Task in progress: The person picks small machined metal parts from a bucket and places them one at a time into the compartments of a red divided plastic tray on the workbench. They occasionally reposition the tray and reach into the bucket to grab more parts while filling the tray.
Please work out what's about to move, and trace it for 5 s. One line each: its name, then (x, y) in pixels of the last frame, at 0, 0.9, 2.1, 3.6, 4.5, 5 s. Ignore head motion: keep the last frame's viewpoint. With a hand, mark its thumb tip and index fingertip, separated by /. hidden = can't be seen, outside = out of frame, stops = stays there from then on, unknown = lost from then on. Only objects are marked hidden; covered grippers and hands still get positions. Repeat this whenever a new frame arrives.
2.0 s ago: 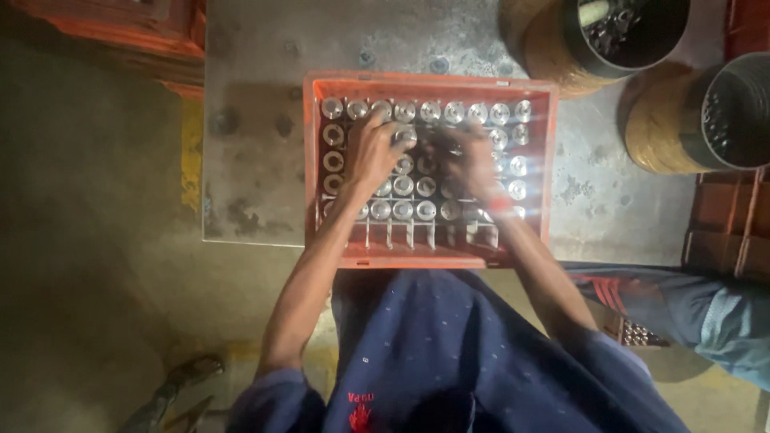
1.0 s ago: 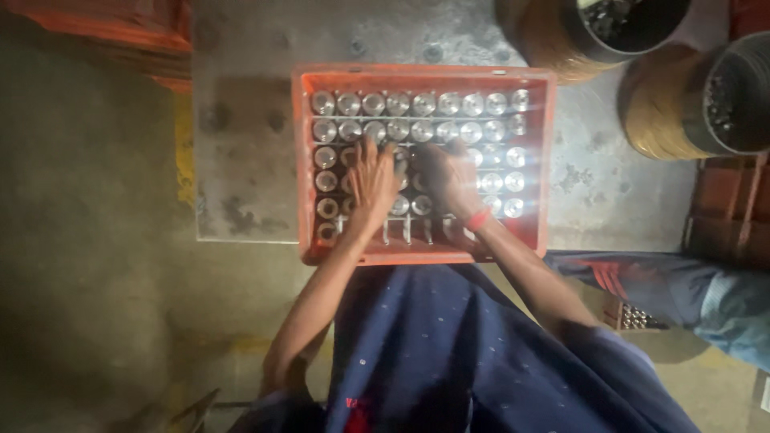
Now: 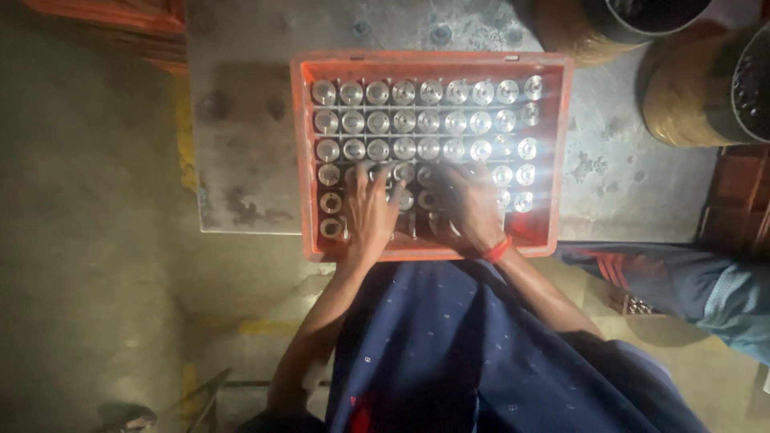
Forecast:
shiny metal cylinder: (378, 121) (378, 121) (378, 121) (385, 121) (397, 132) (384, 119)
left hand: (402, 183)/(392, 164) (402, 203)/(402, 177) (411, 225)/(413, 203) (358, 120)/(355, 104) (369, 142)/(360, 114) (371, 150)/(358, 130)
right hand: (439, 189)/(435, 164) (446, 218)/(441, 182) (433, 237)/(431, 209) (406, 137)/(398, 107) (401, 144)/(409, 108) (391, 149)/(382, 139)

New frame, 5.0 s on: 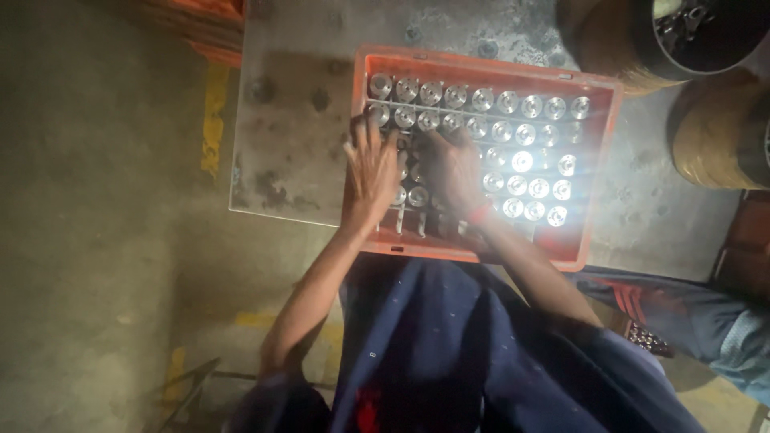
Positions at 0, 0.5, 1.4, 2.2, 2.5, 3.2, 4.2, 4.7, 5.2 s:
shiny metal cylinder: (401, 143) (395, 166) (398, 143) stops
shiny metal cylinder: hidden hidden hidden hidden hidden hidden hidden (356, 216) (363, 231)
left hand: (405, 153)/(395, 131) (402, 141)/(392, 130) (398, 186)/(386, 159) (406, 174)/(393, 150) (397, 204)/(399, 177) (390, 201)/(379, 182) (370, 217)/(373, 208) (371, 224)/(362, 211) (379, 234)/(363, 211)
right hand: (425, 153)/(418, 143) (473, 147)/(476, 121) (433, 158)/(440, 145) (447, 209)/(452, 178) (428, 222)/(427, 178) (466, 207)/(460, 187) (422, 224)/(416, 207) (429, 218)/(419, 206) (374, 211)/(364, 193)

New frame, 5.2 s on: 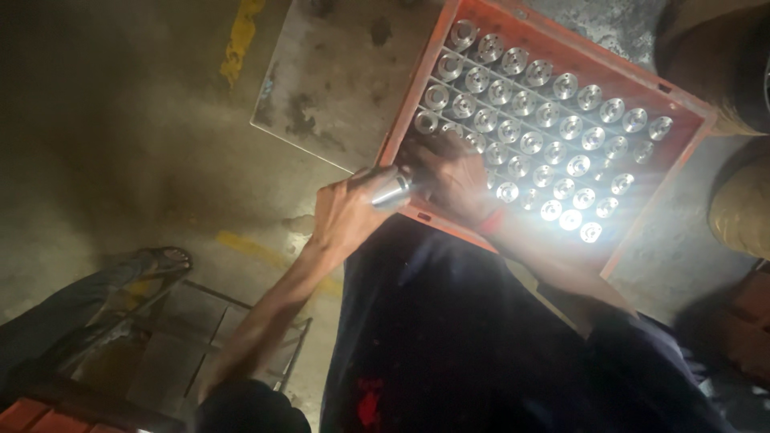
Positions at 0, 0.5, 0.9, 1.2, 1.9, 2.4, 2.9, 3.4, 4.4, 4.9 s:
shiny metal cylinder: (391, 190) (389, 190) (408, 186) (406, 183) hidden hidden hidden hidden (399, 187) (399, 187)
shiny metal cylinder: (463, 34) (463, 34) (463, 34) (463, 34) (463, 34) (463, 34) (492, 61) (460, 40) stops
left hand: (404, 198)/(395, 169) (403, 197)/(396, 172) (413, 194)/(411, 169) (399, 197)/(415, 171) (409, 201)/(416, 180) (432, 158)/(434, 130) (446, 139)/(432, 119) (438, 166)/(432, 133) (363, 156)/(359, 141) (364, 147)/(361, 132)
right hand: (407, 172)/(404, 150) (440, 157)/(439, 144) (461, 148)/(459, 140) (438, 139)/(440, 126) (524, 88)/(531, 68) (466, 99)/(463, 78) (512, 56)/(516, 42) (464, 99)/(471, 60) (505, 94)/(538, 60) (543, 175)/(567, 150)

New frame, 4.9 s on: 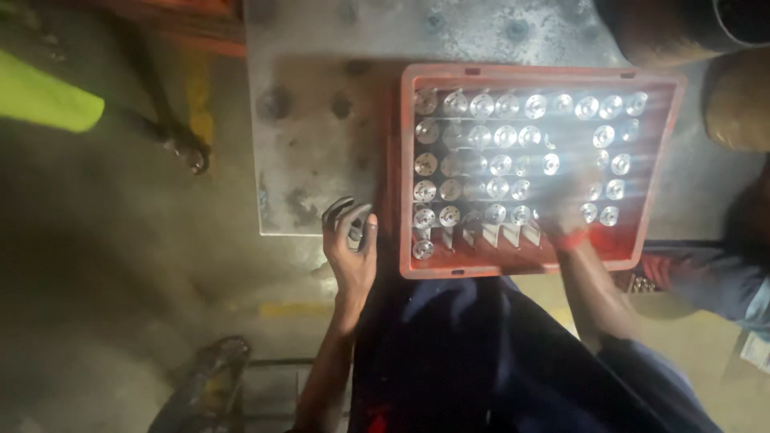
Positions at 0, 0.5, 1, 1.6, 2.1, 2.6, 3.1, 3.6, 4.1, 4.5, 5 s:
handful of small dark metal rings: hidden hidden hidden hidden (707, 53) (767, 50) (536, 177) (406, 231) (378, 234) (391, 230) (373, 233)
left hand: (373, 216)/(365, 204) (386, 183)/(354, 158) (357, 170)/(332, 159) (350, 177)/(334, 173) (365, 167)/(343, 161) (358, 155)/(338, 154) (438, 199)/(431, 183) (393, 210)/(404, 201) (358, 214)/(374, 207) (399, 220)/(406, 195) (357, 213)/(375, 208)
right hand: (540, 165)/(554, 136) (522, 168)/(549, 122) (704, 38)/(736, 15) (618, 73)/(630, 51) (708, 26)/(681, 31) outside (556, 152)/(537, 153) (392, 239)/(398, 225) (435, 249)/(423, 232) (421, 244)/(418, 225) (431, 228)/(427, 212)

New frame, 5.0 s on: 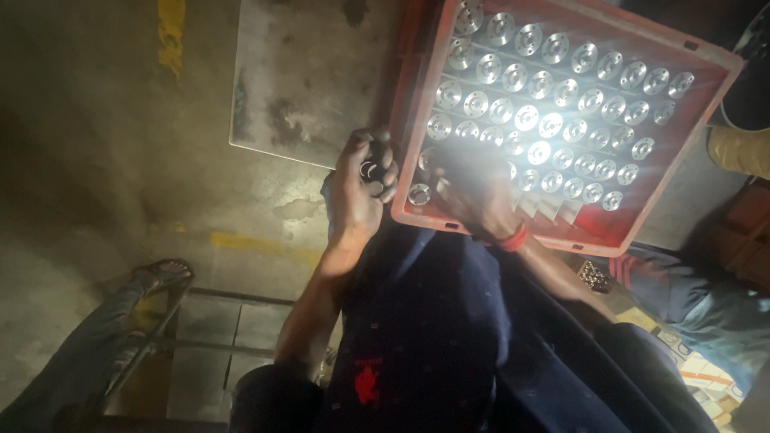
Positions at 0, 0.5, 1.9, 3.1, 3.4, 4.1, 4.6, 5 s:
handful of small dark metal rings: (373, 170) (420, 182) (358, 167) (359, 182) (355, 178) (370, 157) (384, 148) (405, 158)
left hand: (360, 142)/(381, 141) (418, 151)/(431, 156) (345, 136)/(361, 137) (348, 152)/(359, 155) (343, 152)/(356, 156) (361, 128)/(379, 125) (383, 119)/(402, 114) (398, 130)/(415, 123)
right hand: (435, 180)/(436, 160) (446, 170)/(439, 156) (478, 148)/(474, 133) (447, 145)/(448, 106) (447, 144)/(450, 111) (473, 130)/(471, 124) (450, 104)/(453, 88) (470, 107)/(474, 99)

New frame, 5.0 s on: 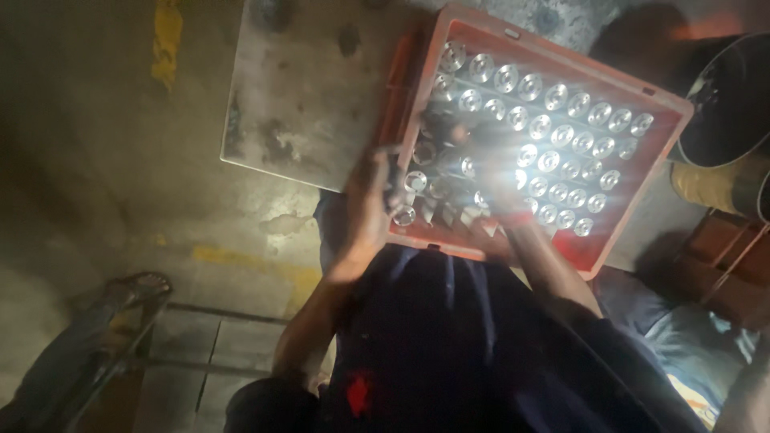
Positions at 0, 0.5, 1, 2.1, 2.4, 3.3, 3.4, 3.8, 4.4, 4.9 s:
handful of small dark metal rings: (391, 183) (386, 191) (410, 184) (404, 208) (394, 215) (403, 224) (405, 221) (444, 221) (436, 222) (442, 216)
left hand: (386, 156)/(402, 150) (376, 160)/(391, 176) (414, 162)/(411, 145) (415, 195)/(414, 177) (382, 191)/(393, 195) (394, 196)/(407, 190) (394, 195)/(408, 196) (458, 220)/(458, 189) (441, 214)/(444, 195) (442, 185)/(461, 181)
right hand: (454, 136)/(458, 129) (457, 91)/(461, 81) (425, 186)/(419, 161) (453, 204)/(451, 194) (437, 200)/(432, 186) (461, 203)/(453, 195) (452, 198)/(450, 188) (462, 225)/(460, 211) (471, 217)/(474, 200) (494, 218)/(499, 211)

